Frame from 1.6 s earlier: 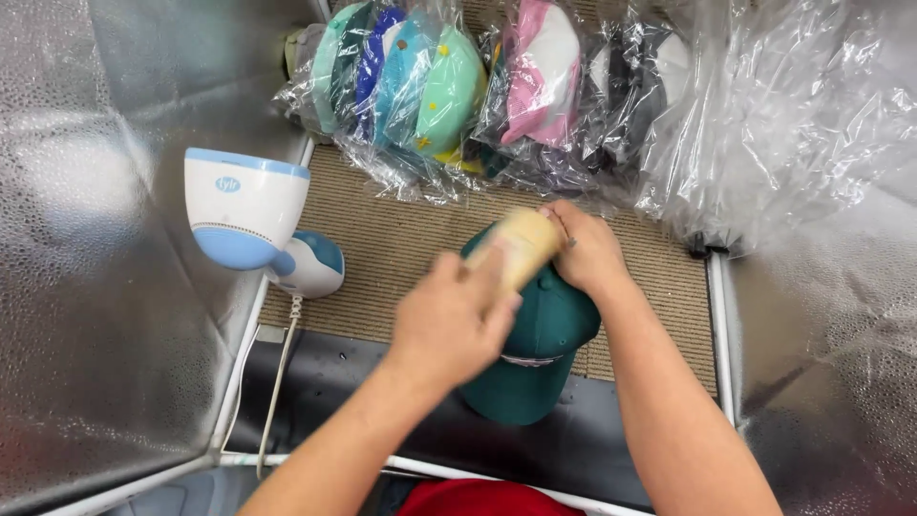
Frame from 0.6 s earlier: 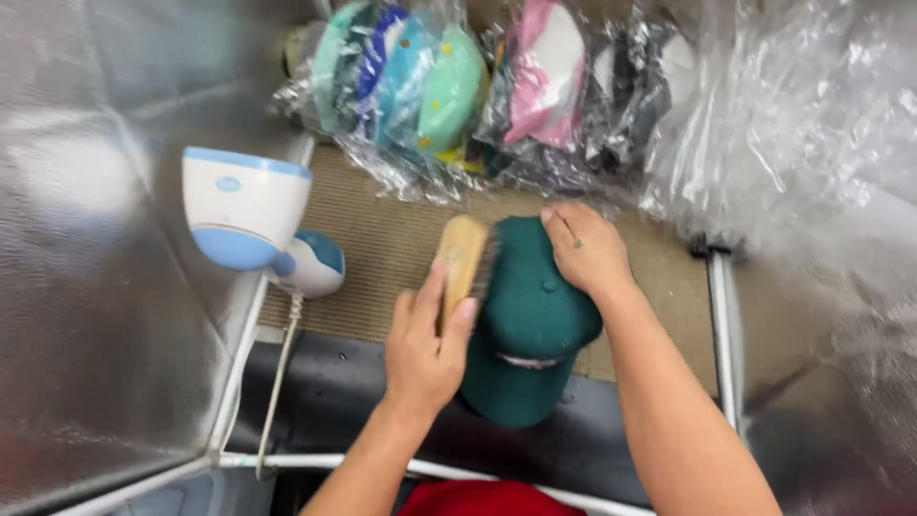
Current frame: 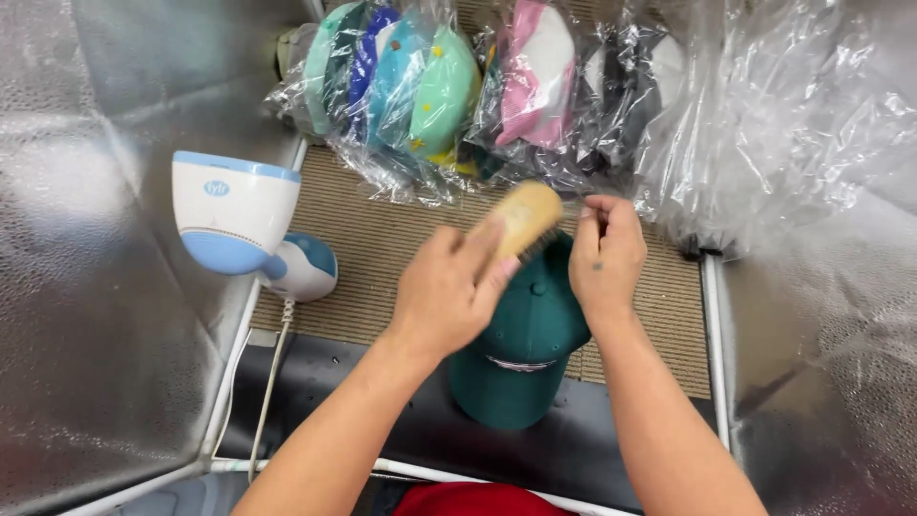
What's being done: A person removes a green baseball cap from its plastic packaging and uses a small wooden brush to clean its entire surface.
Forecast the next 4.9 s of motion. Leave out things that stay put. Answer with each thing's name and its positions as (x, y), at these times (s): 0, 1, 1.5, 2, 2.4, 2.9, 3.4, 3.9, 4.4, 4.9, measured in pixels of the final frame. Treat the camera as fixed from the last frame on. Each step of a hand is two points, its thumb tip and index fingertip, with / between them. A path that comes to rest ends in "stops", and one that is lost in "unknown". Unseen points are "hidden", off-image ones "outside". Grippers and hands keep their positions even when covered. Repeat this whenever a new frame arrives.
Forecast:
wooden brush: (516, 226) (507, 191) (469, 306) (457, 326) (460, 318) (489, 343) (530, 328) (535, 261) (595, 199) (504, 291)
green baseball cap: (521, 327) (521, 315) (526, 323) (521, 321) (528, 319) (514, 309) (525, 319) (522, 319) (521, 317) (516, 331)
left hand: (500, 252)/(480, 218) (509, 218)/(492, 210) (479, 347)/(457, 310) (476, 369)/(445, 328) (463, 355)/(425, 310) (459, 364)/(459, 320) (475, 377)/(428, 343) (474, 379)/(470, 384) (464, 383)/(462, 386) (463, 384)/(462, 387)
right hand: (595, 212)/(590, 204) (539, 304)/(542, 287) (568, 288)/(569, 279) (562, 256)/(559, 249) (557, 247)/(562, 253) (540, 307)/(554, 251) (549, 353)/(547, 313) (547, 301)/(545, 266) (581, 251)/(590, 224) (528, 301)/(529, 263)

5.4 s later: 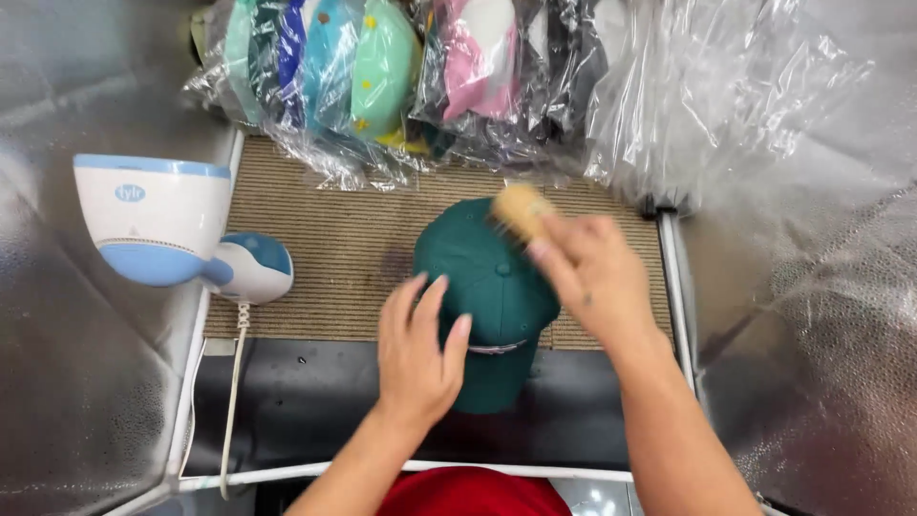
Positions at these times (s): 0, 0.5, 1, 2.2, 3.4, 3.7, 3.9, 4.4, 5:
wooden brush: (530, 221) (575, 261) (523, 208) (564, 306) (536, 347) (499, 379) (518, 381) (496, 388) (498, 396)
left hand: (459, 323)/(435, 283) (464, 247)/(423, 218) (455, 244)/(416, 217) (475, 199)/(473, 192) stops
right hand: (530, 269)/(535, 238) (577, 259)/(578, 249) (538, 233)/(548, 202) (574, 305)/(577, 290) (547, 358)/(545, 337) (525, 396)/(517, 370) (540, 395)/(539, 369) (527, 388)/(516, 375) (534, 391)/(526, 376)

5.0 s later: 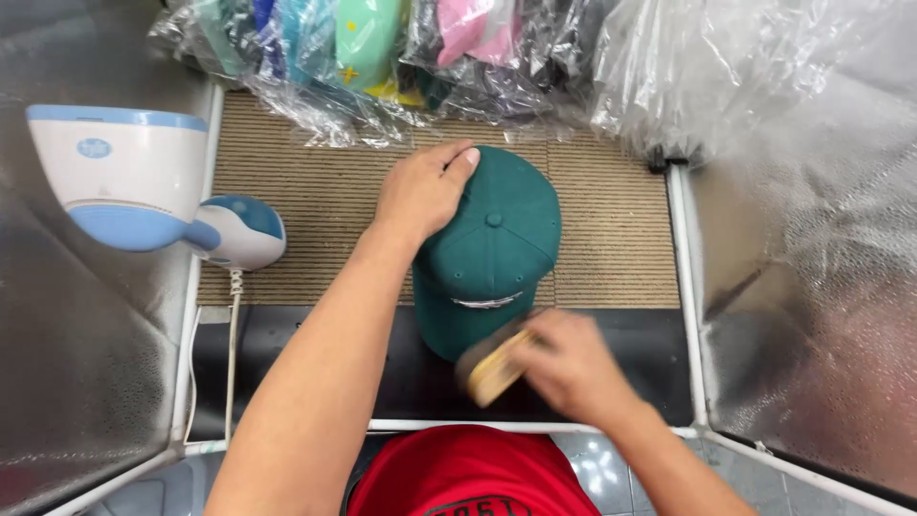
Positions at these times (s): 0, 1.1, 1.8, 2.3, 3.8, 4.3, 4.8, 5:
wooden brush: (499, 363) (586, 241) (424, 333) (425, 322) (520, 333) (479, 376) (574, 294) (514, 371)
right hand: (536, 357)/(527, 342) (558, 284)/(598, 241) (433, 369)/(432, 340) (430, 371)/(432, 341) (544, 352)/(551, 328) (511, 375)/(507, 350) (574, 323)/(587, 284) (527, 394)/(528, 354)

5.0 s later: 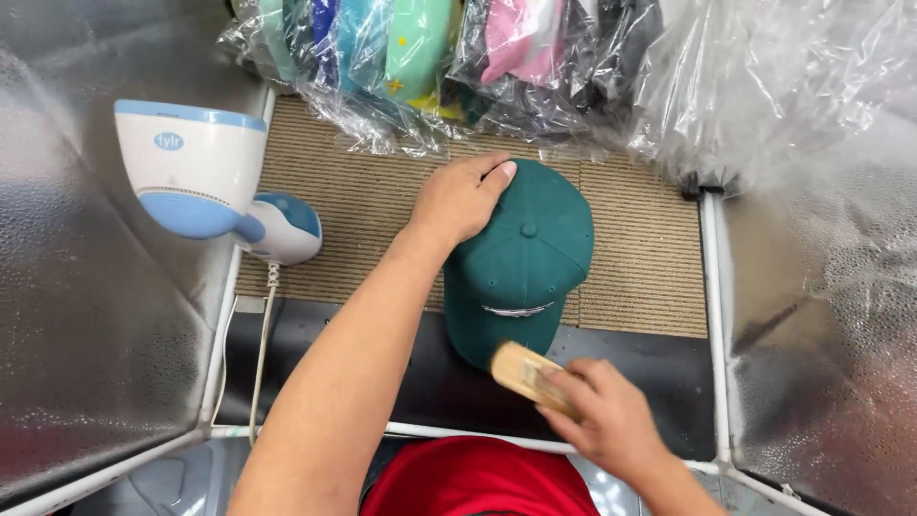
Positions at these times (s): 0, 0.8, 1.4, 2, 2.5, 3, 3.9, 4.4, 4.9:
wooden brush: (533, 377) (485, 356) (593, 305) (520, 329) (630, 210) (535, 241) (620, 229) (583, 178) (610, 217)
left hand: (508, 162)/(505, 153) (508, 163)/(507, 153) (507, 158)/(505, 151) (507, 161)/(504, 152) (505, 160)/(503, 152) (506, 161)/(503, 154) (502, 167)/(476, 161) (541, 286)/(500, 228) (537, 283)/(487, 231)
right hand: (544, 400)/(548, 361) (509, 374)/(503, 349) (592, 314)/(590, 302) (554, 329)/(549, 319) (610, 246)/(646, 213) (550, 284)/(556, 245) (623, 246)/(628, 223) (590, 198)/(582, 179) (611, 243)/(615, 206)

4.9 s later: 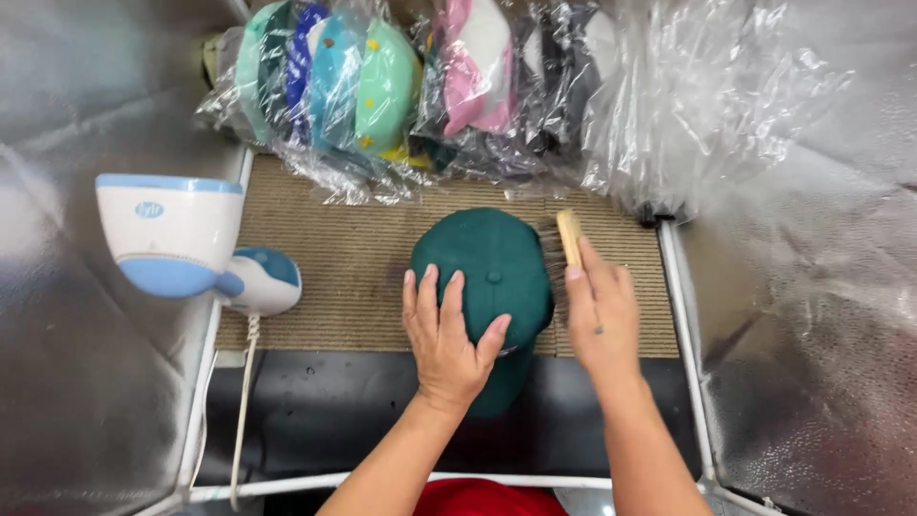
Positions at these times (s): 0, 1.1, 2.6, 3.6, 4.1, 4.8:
wooden brush: (567, 255) (560, 281) (400, 227) (534, 254) (484, 210) (497, 232)
left hand: (507, 322)/(456, 277) (503, 328)/(447, 285) (396, 228)/(385, 226) (524, 270)/(522, 237) (475, 225)/(466, 199) (487, 253)/(469, 221)
right hand: (570, 279)/(572, 245) (570, 315)/(581, 278) (506, 281)/(556, 243) (496, 316)/(535, 285) (500, 312)/(536, 283) (498, 306)/(536, 283)

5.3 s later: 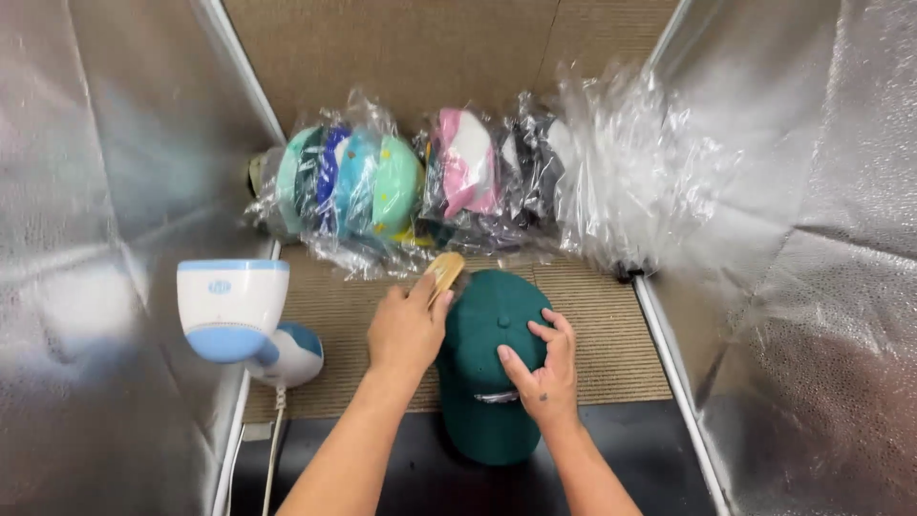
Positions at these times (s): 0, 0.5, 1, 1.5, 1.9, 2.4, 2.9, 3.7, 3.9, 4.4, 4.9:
wooden brush: (441, 280) (498, 282) (459, 254) (439, 293) (482, 280) (457, 274) (518, 335) (521, 338) (417, 323) (419, 363) (428, 373)
green baseball cap: (494, 363) (492, 355) (496, 359) (494, 374) (493, 382) stops
left hand: (455, 291)/(437, 274) (496, 302)/(486, 272) (472, 269)/(456, 255) (440, 311)/(428, 284) (484, 317)/(483, 286) (465, 277)/(451, 276) (505, 354)/(502, 322) (510, 360)/(506, 326) (425, 341)/(408, 322) (432, 386)/(406, 362) (442, 397)/(416, 367)
right hand: (504, 345)/(533, 325) (508, 350)/(533, 322) (509, 346)/(547, 305) (520, 360)/(559, 320) (512, 371)/(555, 320) (514, 370)/(556, 319) (515, 376)/(556, 325) (520, 370)/(554, 328) (519, 366)/(558, 320) (514, 316)/(526, 293) (511, 311)/(521, 288)

